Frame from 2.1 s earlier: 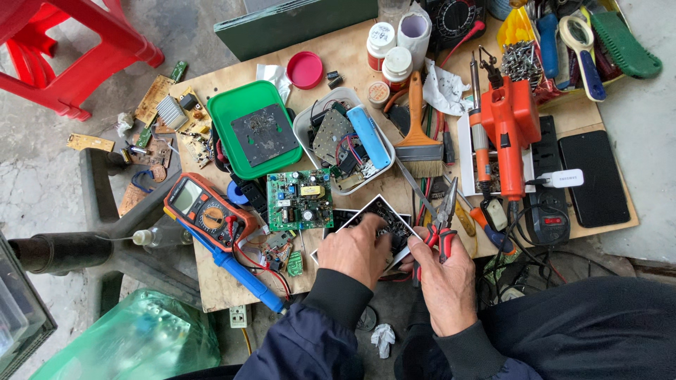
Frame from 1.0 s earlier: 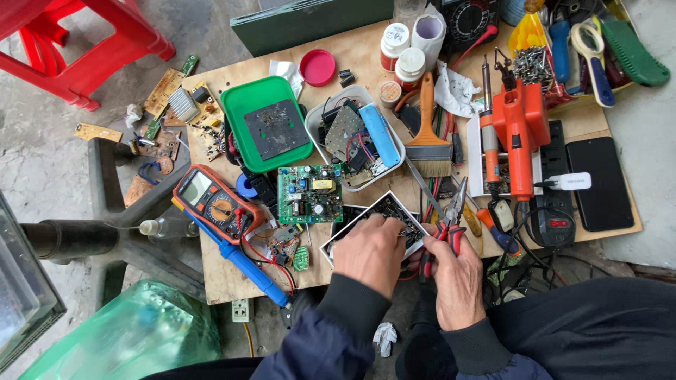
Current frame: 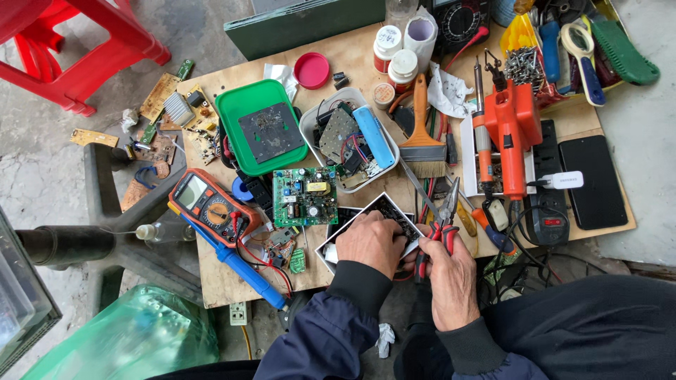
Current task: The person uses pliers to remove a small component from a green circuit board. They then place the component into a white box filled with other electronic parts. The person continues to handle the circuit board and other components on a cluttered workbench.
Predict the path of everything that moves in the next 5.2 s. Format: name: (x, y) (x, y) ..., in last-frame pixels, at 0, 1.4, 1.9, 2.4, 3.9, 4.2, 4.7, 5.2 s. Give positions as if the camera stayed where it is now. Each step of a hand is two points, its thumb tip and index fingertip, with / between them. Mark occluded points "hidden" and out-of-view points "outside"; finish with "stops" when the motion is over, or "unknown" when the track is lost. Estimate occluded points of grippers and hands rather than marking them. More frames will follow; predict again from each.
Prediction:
left hand: (401, 236)/(393, 245) (397, 234)/(385, 240) (384, 236)/(384, 235) (388, 237)/(386, 240) (393, 239)/(400, 238) (392, 237)/(402, 233) (388, 232)/(392, 229) (396, 235)/(394, 234)
right hand: (425, 240)/(416, 229) (423, 240)/(422, 233) (422, 241)/(418, 231) (423, 240)/(417, 228) (423, 242)/(424, 240) stops

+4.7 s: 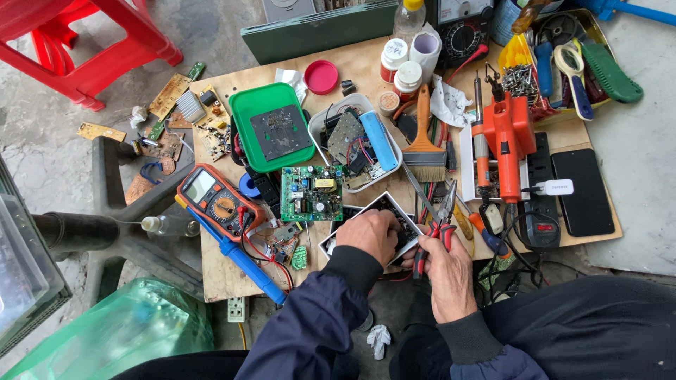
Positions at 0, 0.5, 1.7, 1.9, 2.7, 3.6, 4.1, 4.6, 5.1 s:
red and black needle-nose pliers: (440, 226) (443, 225) (448, 228) (447, 230) (432, 235) (445, 229) (455, 222) stops
small dark electronic component: hidden hidden (404, 257) (403, 260) (382, 270) (371, 258) hidden hidden hidden
left hand: (390, 231)/(393, 229) (397, 235)/(395, 234) (394, 256)/(392, 258) (391, 260)/(392, 260) (375, 282)/(370, 286) (368, 266)/(371, 256) (351, 241)/(349, 240) (388, 233)/(385, 233) (392, 235)/(383, 240)
right hand: (425, 238)/(421, 234) (425, 239)/(423, 236) (418, 252)/(416, 243) (415, 257)/(416, 243) (397, 265)/(403, 244) (416, 250)/(421, 238) (431, 237)/(432, 232) (430, 233)/(429, 233) (429, 231)/(427, 234)

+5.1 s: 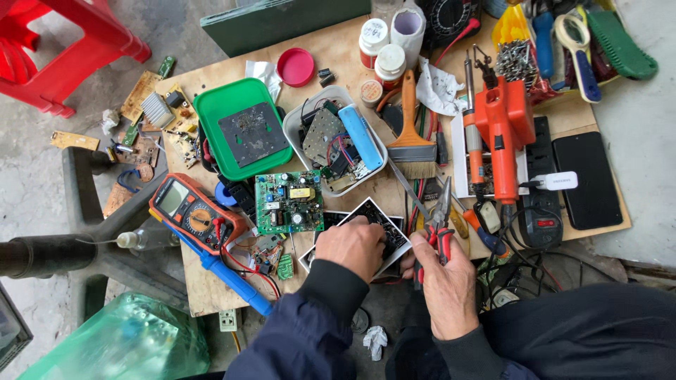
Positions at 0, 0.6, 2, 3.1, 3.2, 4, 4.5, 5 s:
red and black needle-nose pliers: (439, 226) (438, 226) (436, 226) (441, 265) (449, 256) (436, 255) (426, 252) (459, 237)
white box of electronic parts: (363, 239) (364, 240) (363, 238) (346, 255) (346, 255) (346, 255) (346, 255) (365, 241)
small component with metal leads: hidden hidden (380, 243) (388, 287) (391, 290) (382, 291) (387, 294) hidden
left hand: (379, 241)/(370, 247) (384, 242)/(380, 245) (367, 245)/(370, 235) (377, 293)/(384, 281) (377, 300)/(380, 283) (365, 296)/(370, 266) (379, 302)/(385, 280) (365, 228)/(363, 209)
right hand: (417, 237)/(416, 240) (415, 236)/(413, 239) (415, 237)/(417, 239) (404, 295)/(411, 267) (407, 291)/(413, 261) (397, 291)/(406, 265) (394, 289)/(403, 262) (431, 259)/(435, 249)

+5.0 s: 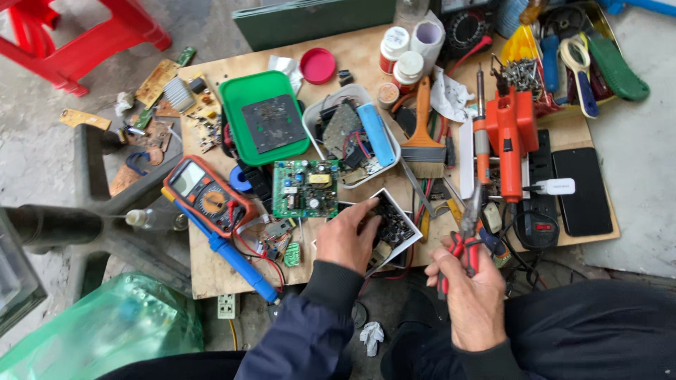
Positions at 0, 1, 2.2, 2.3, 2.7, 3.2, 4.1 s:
red and black needle-nose pliers: (467, 231) (446, 224) (441, 223) stops
left hand: (377, 218)/(376, 201) (395, 234)/(391, 240) (397, 235)/(394, 238) (397, 231)/(392, 235) (393, 240)/(394, 238) (387, 233)/(387, 236) (392, 244)/(388, 250)
right hand: (439, 250)/(443, 242) (427, 232)/(422, 234) (426, 234)/(419, 235) (425, 233)/(420, 243) (426, 235)/(420, 236) stops

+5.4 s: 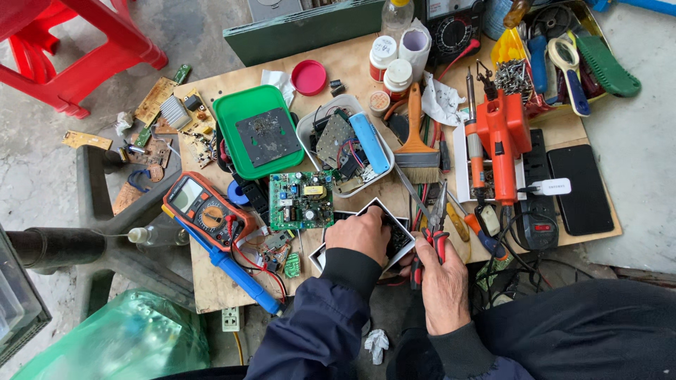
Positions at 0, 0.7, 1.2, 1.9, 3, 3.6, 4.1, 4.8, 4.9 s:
red and black needle-nose pliers: (435, 228) (435, 227) (442, 232) (424, 238) (317, 210) (311, 222) (318, 226) (326, 231) (325, 233)
small black transistor with metal tab: hidden hidden (379, 250) (382, 268) (269, 297) (230, 219) (232, 214) (252, 221) (255, 220)
left hand: (386, 227)/(374, 225) (380, 222)/(374, 220) (368, 252)/(374, 253) (372, 276)/(376, 260) (254, 349)/(250, 293) (205, 227)/(225, 214) (213, 222)/(232, 217) (247, 230)/(260, 212) (250, 229)/(263, 209)
right hand: (419, 240)/(412, 241) (420, 240)/(413, 240) (410, 251)/(406, 245) (389, 266)/(397, 247) (287, 282)/(298, 241) (303, 252)/(318, 269) (320, 258)/(332, 243) (327, 261)/(330, 251) (326, 261)/(327, 255)

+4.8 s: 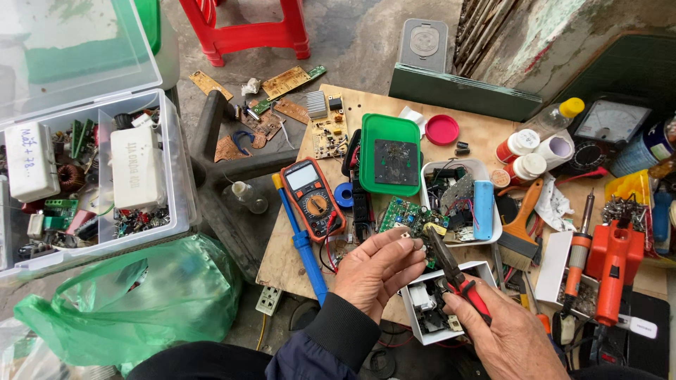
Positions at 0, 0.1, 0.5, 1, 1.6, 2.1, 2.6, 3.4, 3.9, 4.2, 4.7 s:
red and black needle-nose pliers: (454, 274) (454, 276) (455, 282) (455, 286) (453, 288) stops
left hand: (408, 243)/(409, 232) (410, 244)/(410, 229) (402, 237)/(408, 237) (406, 244)/(409, 231) (407, 244)/(408, 230) (404, 243)/(408, 230) (405, 244)/(407, 229) (405, 244)/(408, 231) (393, 235)/(409, 249) (400, 240)/(405, 246) (401, 239)/(404, 248)
right hand: (450, 301)/(446, 292) (450, 301)/(444, 295) (450, 307)/(450, 295) (452, 311)/(454, 284) stops

